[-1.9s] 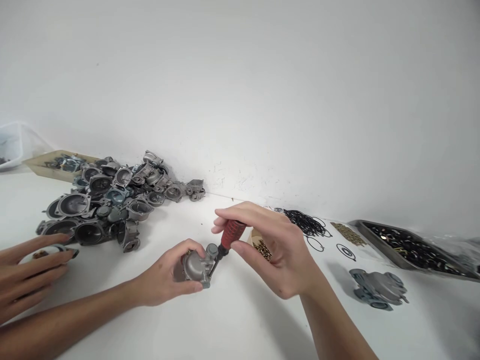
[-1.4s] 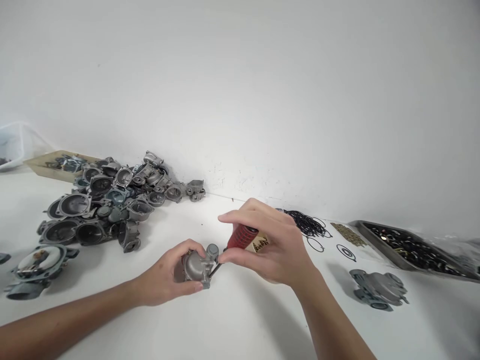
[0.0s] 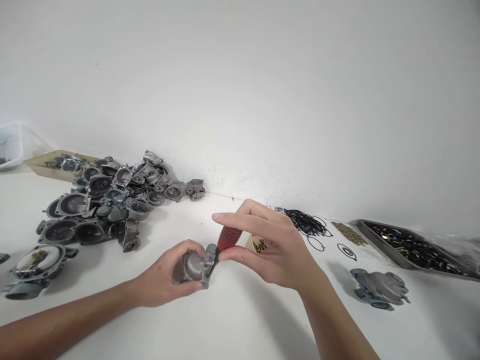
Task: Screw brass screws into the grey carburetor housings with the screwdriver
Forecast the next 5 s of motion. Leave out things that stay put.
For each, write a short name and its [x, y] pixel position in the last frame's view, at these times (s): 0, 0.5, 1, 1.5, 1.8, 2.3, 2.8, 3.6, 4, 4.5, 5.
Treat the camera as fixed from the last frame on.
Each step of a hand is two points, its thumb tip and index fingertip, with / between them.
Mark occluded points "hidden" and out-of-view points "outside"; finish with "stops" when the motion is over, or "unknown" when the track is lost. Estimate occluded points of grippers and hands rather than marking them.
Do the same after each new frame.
red-handled screwdriver: [224, 245] [226, 251] [241, 232] [229, 248] [229, 244] [227, 243] [227, 237] [221, 247] [221, 247] [220, 247] [225, 246]
left hand: [201, 285]/[202, 260] [199, 283]/[202, 260] [182, 267]/[193, 249] [187, 288]/[202, 268] [189, 286]/[203, 269] [192, 280]/[200, 268] [193, 277]/[198, 269] [201, 279]/[200, 264] [201, 279]/[199, 266] [201, 279]/[201, 265] [200, 283]/[202, 253]
right hand: [220, 251]/[211, 223] [220, 258]/[209, 241] [235, 238]/[240, 205] [223, 259]/[224, 221] [221, 249]/[221, 217] [219, 247]/[218, 212] [222, 241]/[221, 199] [222, 251]/[208, 215] [222, 250]/[207, 219] [220, 251]/[206, 229] [226, 248]/[217, 218]

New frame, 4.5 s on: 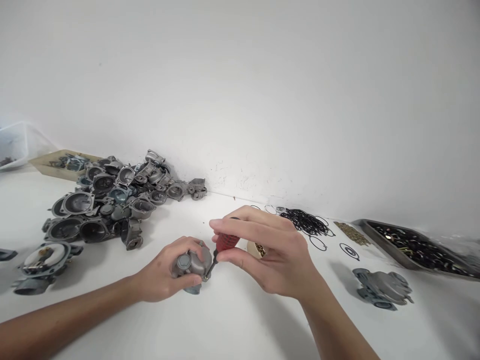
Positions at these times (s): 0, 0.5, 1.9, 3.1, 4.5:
left hand: [203, 277]/[203, 263] [201, 281]/[204, 251] [203, 279]/[201, 255] stops
right hand: [222, 250]/[208, 228] [227, 247]/[219, 217] [218, 254]/[214, 225] [233, 249]/[218, 215] [217, 252]/[213, 221]

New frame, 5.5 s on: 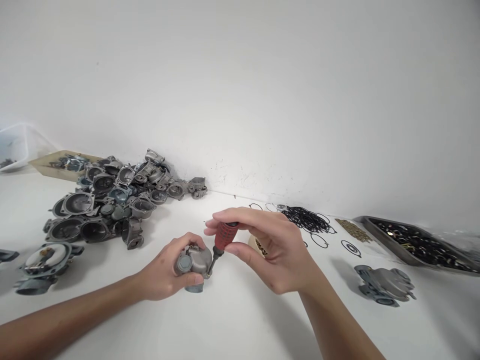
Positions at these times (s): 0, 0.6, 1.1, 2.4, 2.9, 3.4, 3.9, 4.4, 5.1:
red-handled screwdriver: [221, 243] [222, 245] [220, 242] [292, 246] [298, 254] stops
grey carburetor with cover: [193, 266] [193, 266] [194, 267] [196, 262] [198, 260] [204, 276] [323, 240] [347, 254] [343, 258]
left hand: [202, 276]/[202, 252] [203, 277]/[202, 251] [202, 279]/[200, 254] [179, 233]/[182, 233] [185, 235]/[196, 235] [194, 248]/[208, 244] [198, 253]/[207, 261] [202, 292]/[207, 304] [198, 293]/[206, 304]
right hand: [225, 244]/[211, 219] [225, 245]/[211, 217] [215, 238]/[205, 218] [289, 246]/[283, 225] [205, 300]/[210, 244] [200, 304]/[204, 258] [306, 252]/[346, 237] [333, 253]/[349, 247] [327, 248]/[349, 252]

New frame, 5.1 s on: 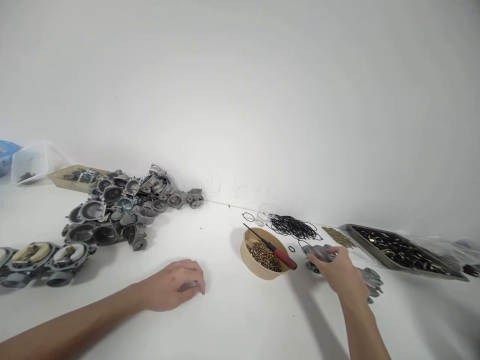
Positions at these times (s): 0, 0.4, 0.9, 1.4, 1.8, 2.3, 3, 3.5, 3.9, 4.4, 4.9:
grey carburetor body with white float: [69, 262] [69, 262] [70, 262] [117, 277] [208, 280] [213, 276] [212, 266] [210, 256] [210, 256] [208, 258] [206, 261]
grey float bowl cover: [195, 196] [195, 196] [195, 196] [195, 196] [195, 196] [195, 196] [195, 196] [197, 192] [198, 192] [210, 183] [223, 242]
left hand: [194, 288]/[201, 297] [172, 266]/[182, 269] [55, 276]/[94, 245] [106, 299]/[138, 266] [196, 305]/[221, 283] [192, 279]/[233, 260] [213, 288]/[218, 250] [210, 273]/[215, 240] [211, 275]/[215, 240] [208, 279]/[216, 242] [212, 285]/[208, 231]
right hand: [308, 250]/[327, 253] [308, 243]/[326, 236] [248, 257]/[242, 248] [240, 263]/[232, 257] [234, 269]/[225, 258] [231, 278]/[230, 274] [200, 197]/[203, 190] [201, 196]/[202, 189] [202, 196]/[202, 190] [212, 185]/[215, 183] [230, 240]/[228, 245]

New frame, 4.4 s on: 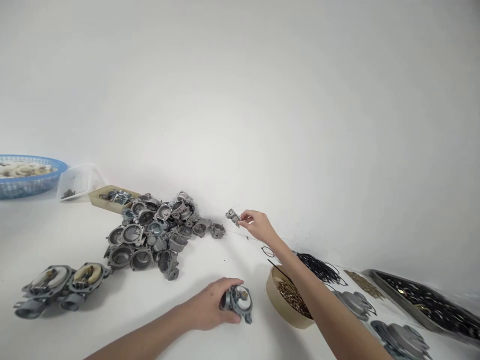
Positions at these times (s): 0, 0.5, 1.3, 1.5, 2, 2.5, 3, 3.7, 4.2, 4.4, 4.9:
red-handled screwdriver: [279, 270] [279, 270] [279, 270] [279, 270] [305, 294] [326, 283] [317, 285] [330, 287] [316, 297] [309, 297] [305, 296]
grey carburetor body with white float: [238, 301] [241, 306] [240, 310] [240, 311] [242, 314] [242, 317] [248, 316] [241, 312] [242, 317] stops
grey float bowl cover: [233, 217] [257, 285] [237, 299] [237, 302] [240, 311] [239, 311] [242, 309] [238, 304] [238, 309] [239, 310] [240, 314]
small brass screw: hidden hidden hidden hidden hidden hidden hidden [287, 287] [264, 317] [258, 319] [256, 321]
left hand: [240, 327]/[242, 283] [245, 334]/[234, 269] [239, 324]/[231, 279] [240, 328]/[230, 283] [240, 332]/[236, 282] [240, 333]/[234, 284] [237, 317]/[240, 287] [231, 317]/[237, 288] [225, 325]/[233, 299] [225, 327]/[234, 299] [238, 337]/[245, 304]
right hand: [236, 220]/[237, 218] [266, 285]/[259, 288] [280, 278]/[278, 282] [310, 278]/[318, 289] [304, 295]/[311, 305] [323, 275]/[327, 273] [312, 276]/[316, 276] [337, 276]/[340, 280] [323, 282]/[317, 284] [312, 282]/[309, 286] [308, 281]/[304, 285]

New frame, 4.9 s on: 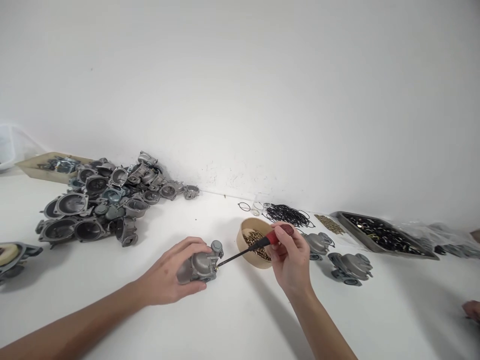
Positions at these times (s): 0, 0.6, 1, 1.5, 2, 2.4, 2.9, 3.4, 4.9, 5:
red-handled screwdriver: [268, 240] [268, 240] [266, 240] [265, 238] [265, 239] [257, 242] [239, 250] [224, 248] [241, 238] [242, 238]
grey carburetor body with white float: [200, 269] [200, 268] [200, 268] [199, 268] [199, 269] [195, 266] [177, 246] [172, 234] [185, 246] [186, 245]
grey float bowl cover: [205, 262] [205, 261] [205, 261] [204, 261] [205, 261] [200, 259] [180, 240] [175, 227] [187, 240] [187, 240]
small brass screw: [217, 268] [217, 268] [216, 268] [215, 262] [216, 267] [206, 263] [195, 258] [186, 254] stops
left hand: [201, 282]/[210, 253] [201, 277]/[212, 252] [201, 275]/[212, 253] [200, 275]/[212, 253] [200, 275]/[211, 253] [196, 270]/[208, 251] [175, 252]/[187, 236] [171, 237]/[180, 223] [191, 252]/[191, 236] [190, 252]/[191, 236]
right hand: [275, 225]/[273, 229] [275, 224]/[273, 230] [273, 223]/[271, 230] [273, 223]/[271, 229] [271, 223]/[269, 230] [260, 229]/[262, 233] [243, 245]/[243, 247] [226, 249]/[222, 249] [246, 237]/[247, 235] [249, 235]/[249, 235]

